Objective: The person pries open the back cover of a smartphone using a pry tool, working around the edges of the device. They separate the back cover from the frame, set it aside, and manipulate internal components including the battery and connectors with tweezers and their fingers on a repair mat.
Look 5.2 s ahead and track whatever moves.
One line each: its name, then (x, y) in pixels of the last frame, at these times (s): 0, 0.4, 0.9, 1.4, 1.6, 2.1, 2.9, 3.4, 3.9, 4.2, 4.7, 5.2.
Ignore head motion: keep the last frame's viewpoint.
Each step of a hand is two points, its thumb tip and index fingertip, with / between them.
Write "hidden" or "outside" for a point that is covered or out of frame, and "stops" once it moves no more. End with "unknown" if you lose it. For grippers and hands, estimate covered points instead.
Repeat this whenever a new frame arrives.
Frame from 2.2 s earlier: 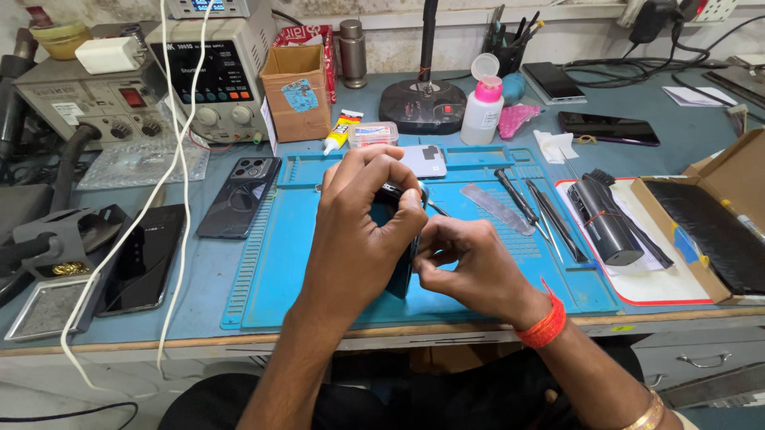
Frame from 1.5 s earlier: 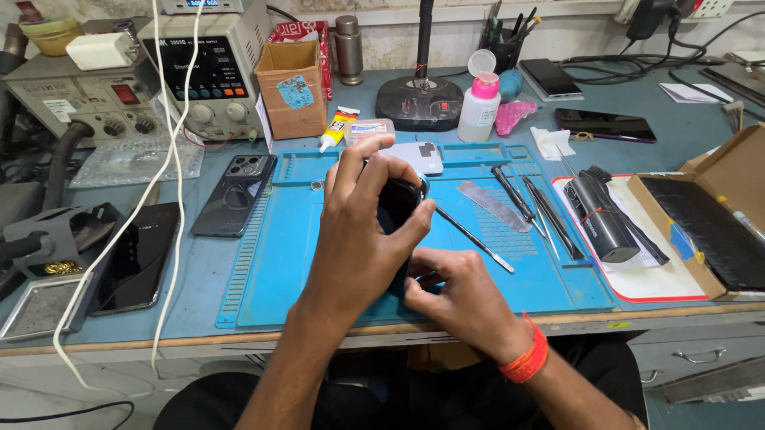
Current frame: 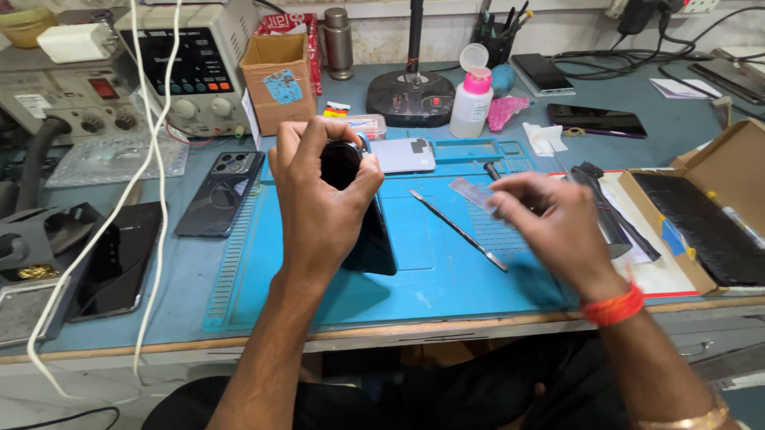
black-screen smartphone with blue frame: (366, 215) (372, 192) (373, 190) (377, 194) (376, 194) (375, 192) (361, 195) (366, 202) (370, 200) (376, 211) (387, 211) (389, 207)
black plastic pry tool: (546, 221) (546, 221) (546, 221) (546, 221) (541, 217) (538, 209) (568, 73) (537, 45) (529, 54) (526, 44) (525, 51) (522, 64)
left hand: (373, 160)/(352, 147) (384, 127)/(364, 117) (376, 130)/(355, 119) (383, 133)/(364, 121) (383, 131)/(363, 121) (382, 134)/(362, 122) (348, 130)/(330, 129) (358, 141)/(338, 138) (358, 133)/(344, 133) (365, 144)/(352, 145) (373, 142)/(362, 142) (374, 139)/(358, 143)
right hand: (499, 201)/(496, 189) (512, 203)/(517, 198) (524, 193)/(539, 191) (552, 206)/(560, 208) (556, 222)/(564, 210) (551, 222)/(557, 206) (566, 94)/(565, 97) (532, 54)/(529, 58) (523, 62)/(521, 67) (520, 49)/(517, 55) (524, 47)/(518, 56) (542, 60)/(539, 71)

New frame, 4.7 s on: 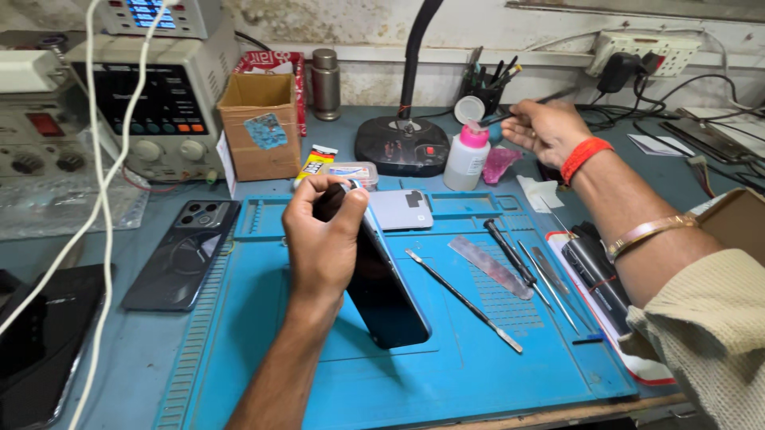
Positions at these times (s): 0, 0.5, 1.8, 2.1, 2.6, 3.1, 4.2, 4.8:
black plastic pry tool: (526, 109) (539, 123) (475, 253) (482, 263) (491, 307) (581, 203) (527, 113) (459, 203)
right hand: (508, 98)/(502, 105) (529, 112)/(526, 122) (430, 261)/(444, 249) (438, 269)/(448, 257) (448, 300)/(458, 287) (528, 203)/(537, 202) (514, 102)/(513, 108) (457, 198)/(457, 201)

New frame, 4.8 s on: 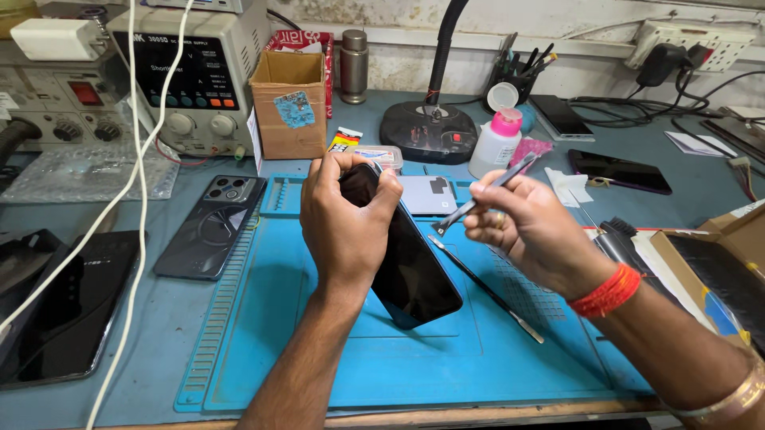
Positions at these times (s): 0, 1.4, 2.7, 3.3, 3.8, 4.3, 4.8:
black-screen smartphone with blue frame: (403, 251) (408, 253) (417, 256) (416, 264) (410, 261) (404, 252) (403, 252)
black plastic pry tool: (485, 192) (533, 302) (619, 154) (578, 91) (556, 108) (491, 208) (505, 203)
left hand: (392, 171)/(364, 170) (397, 174)/(370, 171) (411, 178)/(384, 170) (408, 187)/(382, 178) (401, 182)/(372, 176) (394, 174)/(366, 173) (395, 175)/(367, 174)
right hand: (483, 187)/(482, 191) (470, 285)/(493, 279) (585, 158)/(613, 151) (554, 85)/(563, 87) (546, 92)/(543, 100) (489, 201)/(490, 206) (490, 206)/(493, 207)

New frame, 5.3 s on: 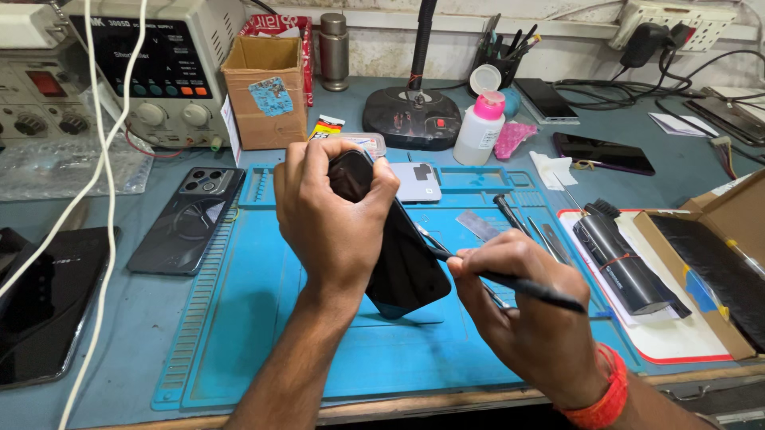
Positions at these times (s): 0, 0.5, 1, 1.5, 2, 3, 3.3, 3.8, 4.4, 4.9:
black-screen smartphone with blue frame: (397, 244) (407, 244) (413, 244) (415, 246) (411, 247) (411, 254) (410, 250) (398, 248) (398, 252) (412, 262)
black plastic pry tool: (507, 281) (522, 317) (530, 336) (516, 350) (518, 353) (568, 72) (552, 81) (499, 153) (490, 206) (532, 338)
left hand: (383, 162)/(353, 158) (404, 165)/(373, 152) (415, 168)/(382, 159) (414, 168)/(380, 162) (409, 168)/(377, 161) (406, 177)/(378, 171) (404, 174)/(376, 169) (387, 167)/(357, 165) (387, 169)/(360, 170) (401, 183)/(373, 172)
right hand: (450, 266)/(476, 261) (469, 291)/(495, 288) (478, 301)/(501, 298) (472, 313)/(486, 312) (472, 319)/(490, 317) (541, 65)/(544, 72) (537, 69)/(534, 78) (504, 147)/(501, 152) (484, 205)/(485, 208) (471, 309)/(494, 306)

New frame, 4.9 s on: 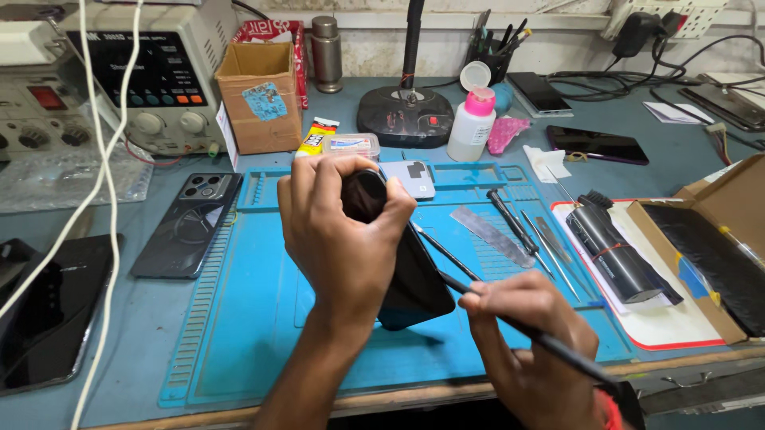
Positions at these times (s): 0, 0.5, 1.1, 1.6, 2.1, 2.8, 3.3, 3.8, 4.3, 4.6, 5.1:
black-screen smartphone with blue frame: (406, 258) (419, 266) (422, 265) (404, 258) (408, 258) (409, 258) (411, 256) (392, 251) (387, 250) (381, 245) (383, 233)
black plastic pry tool: (526, 328) (496, 374) (482, 347) (523, 306) (537, 288) (536, 288) (536, 258) (568, 221) (522, 265) stops
left hand: (394, 182)/(365, 172) (407, 195)/(384, 187) (413, 191)/(390, 181) (389, 189)/(358, 184) (399, 188)/(369, 180) (397, 189)/(369, 180) (404, 183)/(372, 176) (383, 184)/(357, 175) (382, 186)/(357, 179) (371, 180)/(346, 173) (376, 170)/(352, 163)
right hand: (467, 302)/(488, 299) (465, 331)/(462, 319) (450, 317)/(448, 302) (478, 290)/(477, 277) (481, 282)/(497, 268) (483, 286)/(492, 275) (503, 267)/(543, 196) (542, 236)/(553, 165) (513, 230)/(515, 194) (489, 305)/(467, 250) (464, 263)/(453, 240)

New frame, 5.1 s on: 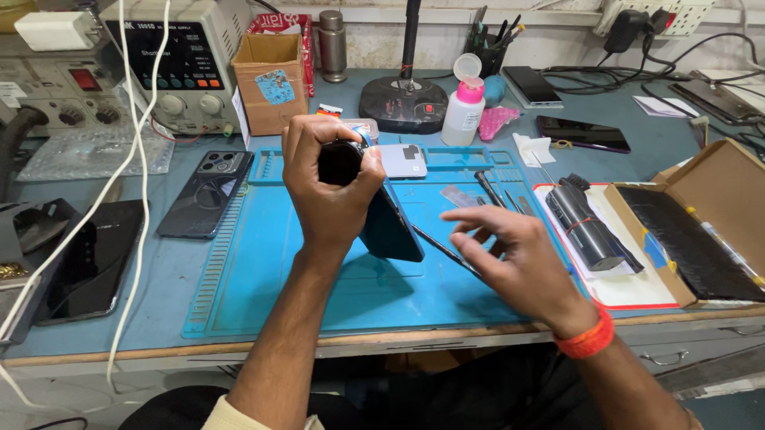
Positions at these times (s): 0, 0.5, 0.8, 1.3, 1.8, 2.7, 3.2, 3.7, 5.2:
black-screen smartphone with blue frame: (380, 208) (377, 207) (377, 207) (378, 208) (380, 209) (390, 208) (384, 205) (375, 207) (368, 197)
double-ended metal spudger: (446, 251) (443, 242) (472, 221) (458, 207) (442, 191) (442, 191) (442, 191) (442, 191) hidden
left hand: (375, 151)/(353, 144) (362, 153)/(341, 149) (360, 154)/(338, 150) (364, 159)/(342, 154) (366, 161)/(344, 154) (372, 167)/(350, 155) (363, 160)/(345, 151) (344, 150)/(328, 146) (337, 140)/(311, 134)
right hand: (454, 239)/(446, 219) (449, 250)/(452, 242) (471, 228)/(484, 213) (423, 249)/(412, 233) (431, 252)/(417, 231) (437, 242)/(423, 221) (436, 234)/(421, 214) (441, 247)/(424, 234) (430, 236)/(415, 223)

